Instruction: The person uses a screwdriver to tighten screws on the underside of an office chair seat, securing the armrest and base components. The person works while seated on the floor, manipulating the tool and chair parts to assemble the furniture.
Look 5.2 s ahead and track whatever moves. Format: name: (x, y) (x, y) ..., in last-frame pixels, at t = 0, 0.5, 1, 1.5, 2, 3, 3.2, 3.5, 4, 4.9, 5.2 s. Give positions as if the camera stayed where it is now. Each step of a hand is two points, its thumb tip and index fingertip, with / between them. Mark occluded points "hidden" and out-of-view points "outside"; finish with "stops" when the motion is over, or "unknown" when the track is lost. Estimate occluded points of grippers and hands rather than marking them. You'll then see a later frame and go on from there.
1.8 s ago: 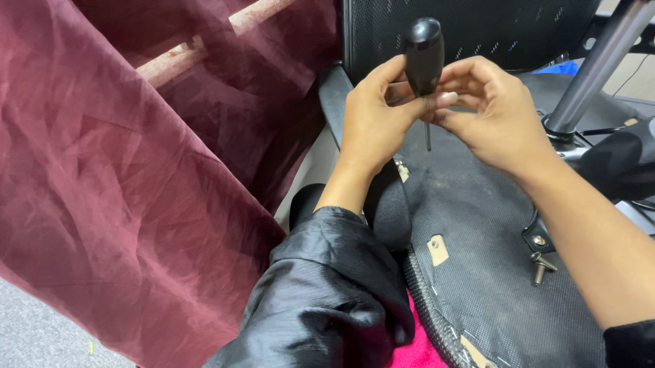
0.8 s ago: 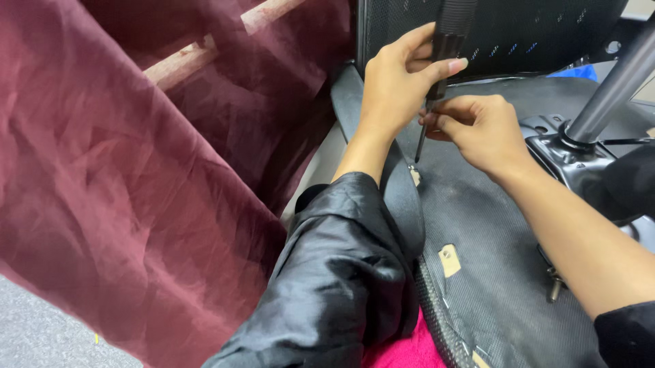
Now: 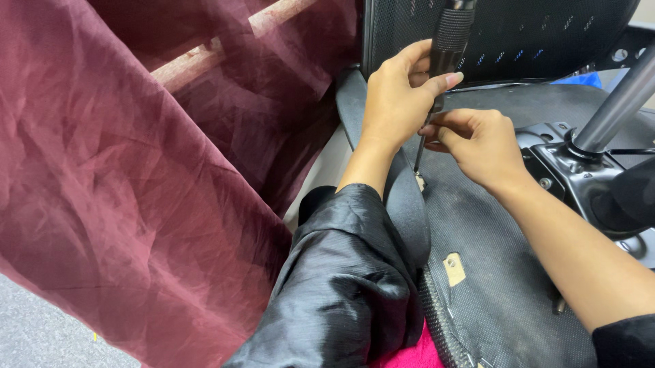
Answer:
black-handled screwdriver: (443, 70) (443, 70) (436, 65) (434, 68) (438, 71) (541, 87) (584, 132) (619, 150) (642, 155) (631, 155) (608, 152)
small metal screw: (417, 175) (417, 173) (436, 176) (457, 176) (496, 177) (497, 184) (497, 184) (497, 184) (497, 184) (497, 184) hidden
left hand: (456, 78)/(438, 40) (456, 75)/(436, 37) (452, 62)/(435, 34) (447, 57)/(434, 39) (456, 62)/(437, 38) (579, 75)/(526, 29) (623, 124)/(567, 90) outside/(619, 111) outside/(644, 121) (653, 184)/(630, 127) (628, 183)/(620, 143)
right hand: (436, 129)/(426, 122) (437, 126)/(427, 119) (440, 127)/(434, 117) (449, 184)/(440, 171) (486, 194)/(493, 167) (641, 268)/(634, 263) (648, 270)/(640, 258) outside/(647, 240) (584, 260)/(572, 239) (575, 258)/(569, 241) (566, 252)/(562, 240)

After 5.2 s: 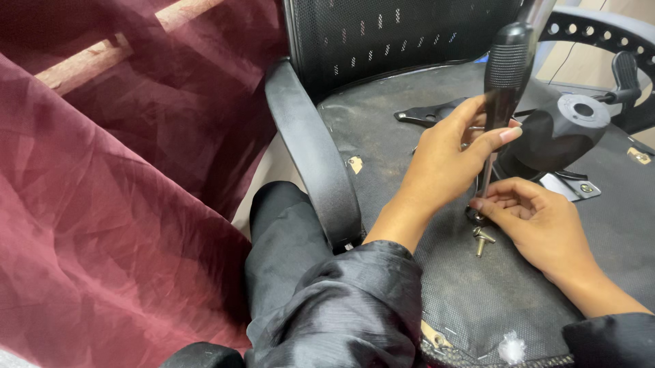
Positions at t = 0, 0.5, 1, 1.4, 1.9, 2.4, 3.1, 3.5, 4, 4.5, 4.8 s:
black-handled screwdriver: (499, 110) (454, 71) (443, 72) (419, 85) (398, 78) (388, 72) (508, 154) (514, 172) (528, 187) stops
black office chair: (484, 156) (484, 156) (475, 154) (457, 159) (433, 159) (426, 162) (410, 144) stops
left hand: (512, 133)/(505, 100) (474, 77)/(456, 57) (463, 85)/(446, 65) (437, 96)/(422, 76) (416, 91)/(401, 69) (408, 81)/(391, 61) (512, 185)/(501, 145) (518, 193)/(503, 156) (525, 216)/(515, 171) (535, 216)/(524, 173) (535, 218)/(523, 174)
right hand: (484, 205)/(481, 196) (489, 233)/(503, 232) (464, 226)/(477, 225) (419, 214)/(437, 215) (534, 164)/(530, 165) (494, 202)/(509, 180) (518, 168)/(488, 166) (529, 186)/(487, 165) (541, 201)/(506, 179) (548, 198)/(511, 179) (548, 201)/(512, 183)

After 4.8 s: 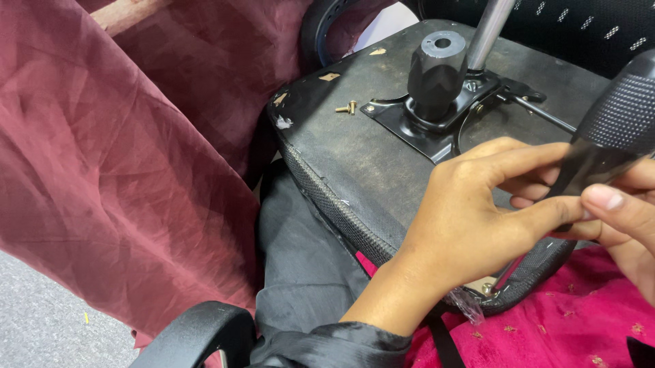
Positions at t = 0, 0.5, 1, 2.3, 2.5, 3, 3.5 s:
black-handled screwdriver: (578, 172) (576, 173) (567, 173) (568, 169) (574, 169) (617, 176) (545, 163)
left hand: (578, 201)/(571, 152) (575, 203)/(571, 153) (592, 222)/(545, 183) (544, 241)/(526, 225) (539, 226)/(530, 211) (569, 225)/(572, 241) (543, 221)/(530, 215)
right hand: (593, 189)/(553, 167) (594, 193)/(559, 170) (590, 163)/(570, 130) outside/(572, 130) (636, 69)/(579, 121) outside/(654, 128) (647, 46)/(531, 94)

